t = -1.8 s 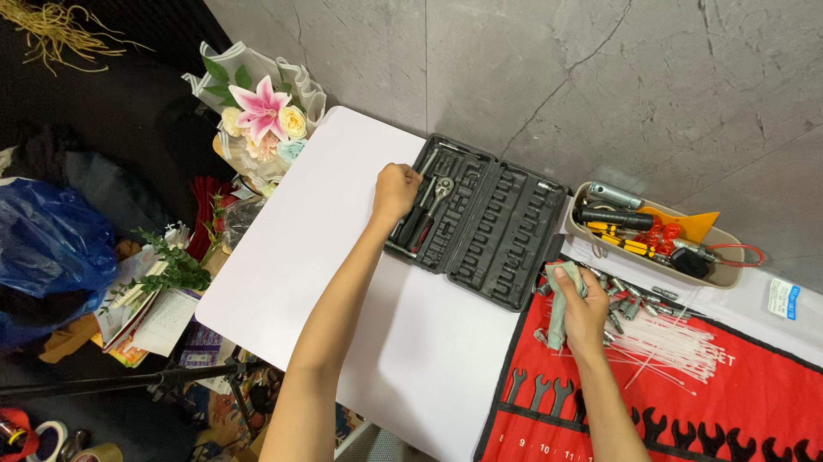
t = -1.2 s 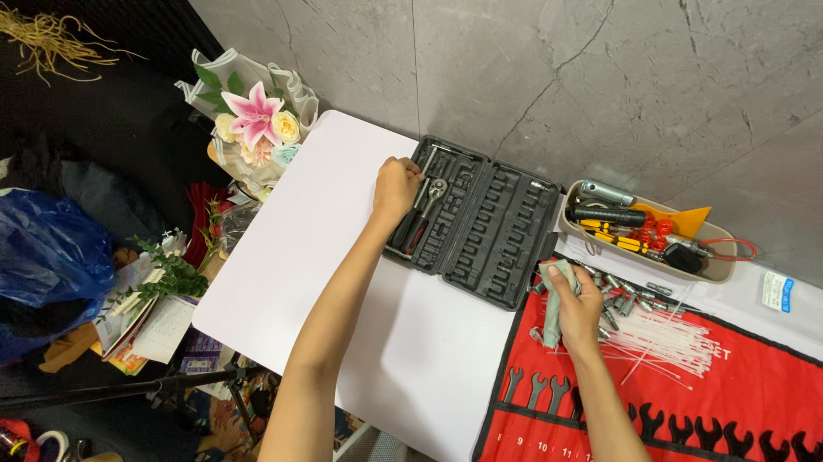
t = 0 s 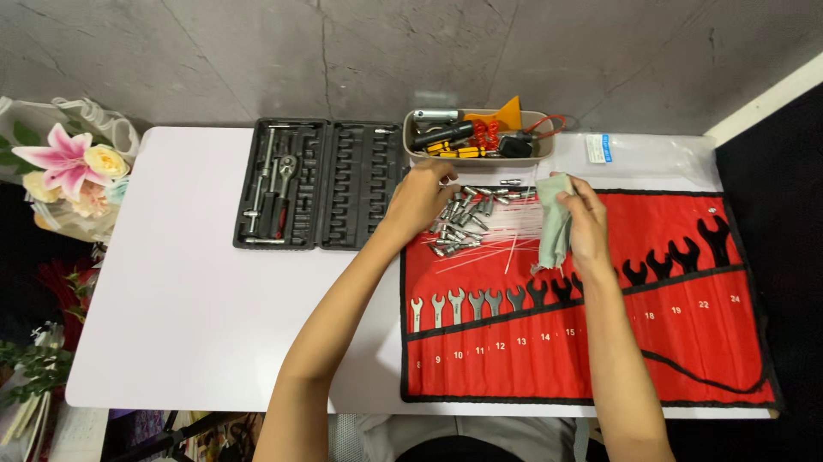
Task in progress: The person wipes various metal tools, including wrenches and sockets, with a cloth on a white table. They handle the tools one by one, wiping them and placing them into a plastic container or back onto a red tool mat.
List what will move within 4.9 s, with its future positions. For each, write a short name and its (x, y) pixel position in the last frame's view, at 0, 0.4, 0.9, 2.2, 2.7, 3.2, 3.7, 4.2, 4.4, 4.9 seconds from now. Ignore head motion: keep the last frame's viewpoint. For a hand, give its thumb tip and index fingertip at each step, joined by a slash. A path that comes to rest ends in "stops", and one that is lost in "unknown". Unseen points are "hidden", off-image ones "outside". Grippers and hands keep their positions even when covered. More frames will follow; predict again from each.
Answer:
pale green cloth: (553, 218) (547, 240) (542, 236) (480, 214) (481, 220) (483, 209) (478, 223) (483, 210) (475, 217) (472, 211)
small chrome socket bit: hidden (503, 197) (506, 197) (460, 204) (462, 205) (471, 204) (460, 211) (473, 205) (464, 200) (466, 201)
left hand: (455, 188)/(452, 178) (496, 221)/(501, 195) (504, 209)/(505, 194) (462, 207)/(463, 193) (460, 207)/(463, 197) (468, 210)/(470, 198) (459, 208)/(467, 198) (470, 211)/(475, 200) (462, 205)/(464, 191) (465, 212)/(465, 199)
right hand: (562, 195)/(556, 176) (554, 221)/(549, 210) (549, 215)/(552, 203) (482, 214)/(482, 196) (476, 227)/(477, 206) (486, 220)/(487, 196) (474, 237)/(472, 211) (485, 220)/(486, 194) (476, 230)/(474, 205) (477, 222)/(476, 198)

